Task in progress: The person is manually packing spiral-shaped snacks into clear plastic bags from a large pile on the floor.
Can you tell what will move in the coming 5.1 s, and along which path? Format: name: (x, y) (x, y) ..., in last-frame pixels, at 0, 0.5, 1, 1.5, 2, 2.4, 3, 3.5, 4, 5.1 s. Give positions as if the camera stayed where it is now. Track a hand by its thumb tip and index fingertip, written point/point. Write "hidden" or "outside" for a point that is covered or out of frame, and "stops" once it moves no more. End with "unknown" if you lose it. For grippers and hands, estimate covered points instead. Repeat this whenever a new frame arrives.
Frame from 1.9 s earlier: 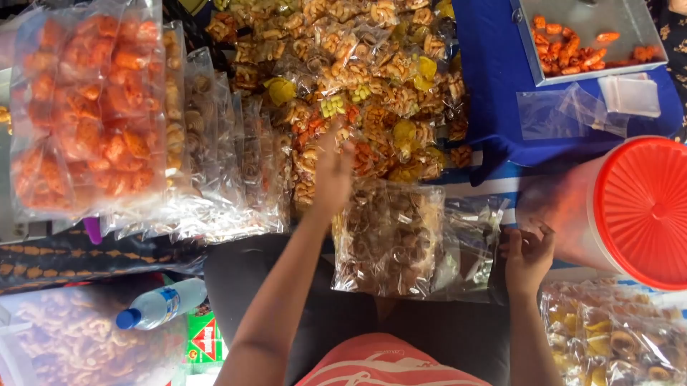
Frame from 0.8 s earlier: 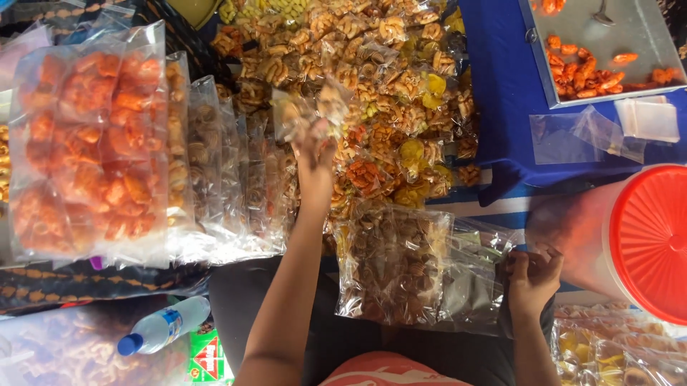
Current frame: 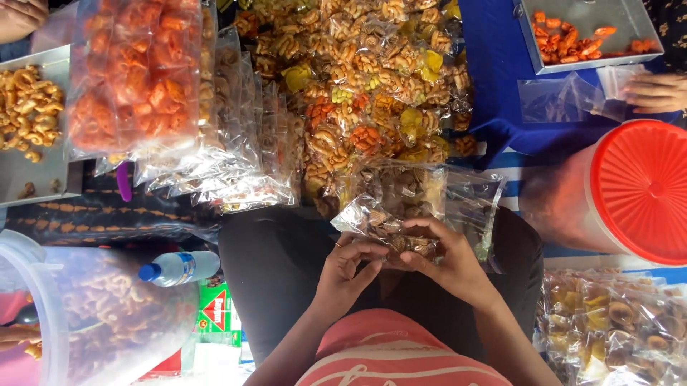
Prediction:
large clear bag of spiral snack packets: (419, 209) (419, 209) (419, 209) (419, 209) (418, 212) (413, 213) (404, 210) (397, 210) (397, 207) (404, 209)
small packet of spiral snacks: (401, 236) (404, 240) (413, 233) (444, 226) (474, 228) (451, 221) (424, 226) (431, 229) hidden hidden
small packet of spiral snacks: (361, 218) (354, 216) (373, 216) (378, 208) (364, 196) (363, 196) (372, 197) (420, 194) (442, 198) (457, 252)
left hand: (381, 261)/(387, 251) (376, 255)/(368, 254) (389, 243)/(382, 242) (395, 241)/(400, 229) (385, 239)/(381, 210) (385, 240)/(382, 211) (406, 245)/(390, 209) (437, 245)/(426, 200) (453, 248)/(443, 203) (423, 276)/(433, 286)
right hand: (403, 255)/(403, 225) (417, 255)/(418, 242) (426, 248)/(413, 247) (445, 233)/(453, 212) (477, 223)/(481, 217) (458, 225)/(458, 213) (434, 233)/(432, 219) (432, 232)/(431, 226) (424, 231)/(423, 230) (453, 274)/(448, 238)

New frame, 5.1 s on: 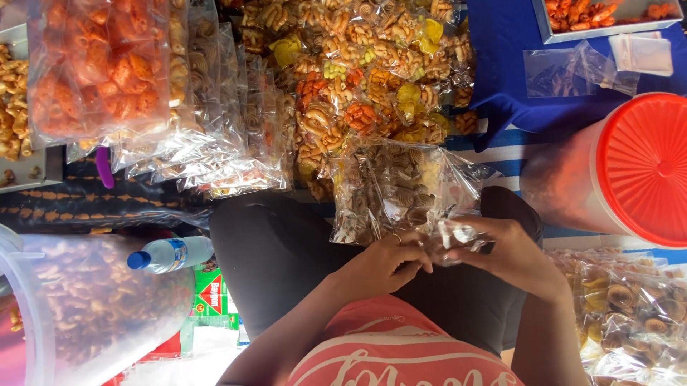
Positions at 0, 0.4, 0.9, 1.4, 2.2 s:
small packet of spiral snacks: (455, 237) (507, 208) (466, 193) (451, 188) (432, 180)
left hand: (419, 263)/(429, 273) (417, 243)/(415, 200) (423, 248)/(422, 204) (424, 248)/(428, 207) (426, 249)/(428, 206)
right hand: (451, 260)/(446, 223) (510, 205)/(514, 196) (460, 184)/(463, 177) (448, 191)/(453, 179) (444, 184)/(434, 172)

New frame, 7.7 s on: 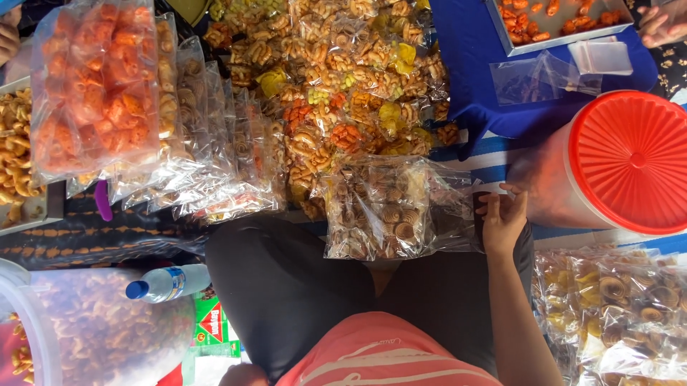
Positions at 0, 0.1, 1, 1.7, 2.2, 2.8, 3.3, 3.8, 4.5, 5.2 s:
large clear bag of spiral snack packets: (392, 208) (392, 207) (390, 209) (402, 214) (396, 198) (384, 195) (375, 197) (375, 196) (376, 211) (376, 212)
right hand: (499, 191)/(508, 182) (500, 192)/(505, 187) (449, 254)/(446, 254) (448, 253)/(454, 263) (468, 209)/(492, 208) (434, 178)/(433, 174) (421, 161)/(421, 163) (422, 160)/(422, 159) (423, 165)/(425, 165) (415, 173)/(432, 172)

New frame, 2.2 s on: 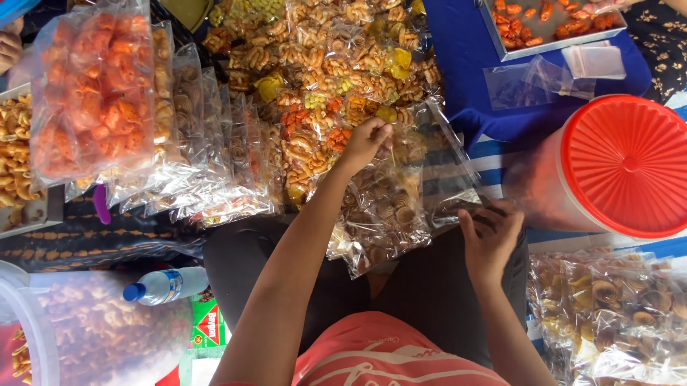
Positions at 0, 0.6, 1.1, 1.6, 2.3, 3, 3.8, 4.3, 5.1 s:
large clear bag of spiral snack packets: (392, 198) (380, 196) (371, 198) (371, 197) (372, 211) (372, 212) (371, 211) (370, 212) (367, 206)
left hand: (388, 126)/(389, 133) (331, 137)/(336, 141) (321, 166)/(321, 159) (318, 170)/(318, 164) (317, 173)/(317, 177) (322, 187)/(312, 171) (383, 264)/(373, 207) (372, 247)/(376, 213) (332, 215)/(346, 198)
right hand: (462, 209)/(486, 208) (429, 179)/(428, 175) (416, 162)/(416, 164) (417, 162)/(417, 160) (418, 166)/(420, 166) (410, 174)/(427, 173) (416, 174)/(415, 171) (421, 210)/(399, 196) (403, 206)/(393, 191)

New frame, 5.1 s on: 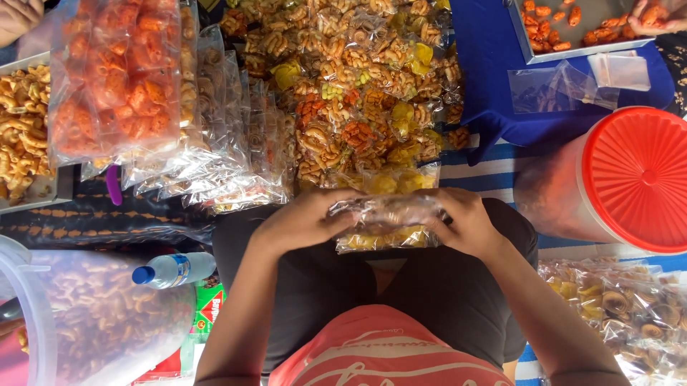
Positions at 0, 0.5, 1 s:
left hand: (352, 219)/(367, 202) (332, 181)/(333, 186) (359, 203)/(336, 175)
right hand: (422, 213)/(413, 197) (434, 197)/(436, 202) (421, 191)/(443, 167)

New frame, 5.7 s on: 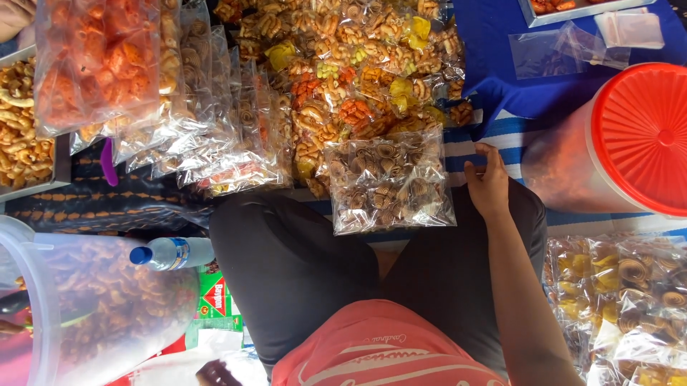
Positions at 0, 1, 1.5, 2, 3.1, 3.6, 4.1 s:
empty clear plastic bag: hidden (344, 210) (386, 164) (375, 198) (371, 179) stops
left hand: (220, 358)/(220, 357) (236, 224)/(280, 218) (294, 180)/(291, 171) (314, 200)/(293, 172) (409, 208)/(410, 192) (380, 192)/(383, 182) (373, 194)/(376, 180)
right hand: (469, 163)/(477, 148) (445, 182)/(408, 170) (438, 189)/(451, 192) (446, 179)/(458, 161) (410, 202)/(419, 193) (426, 195)/(427, 188) (406, 194)/(399, 192)

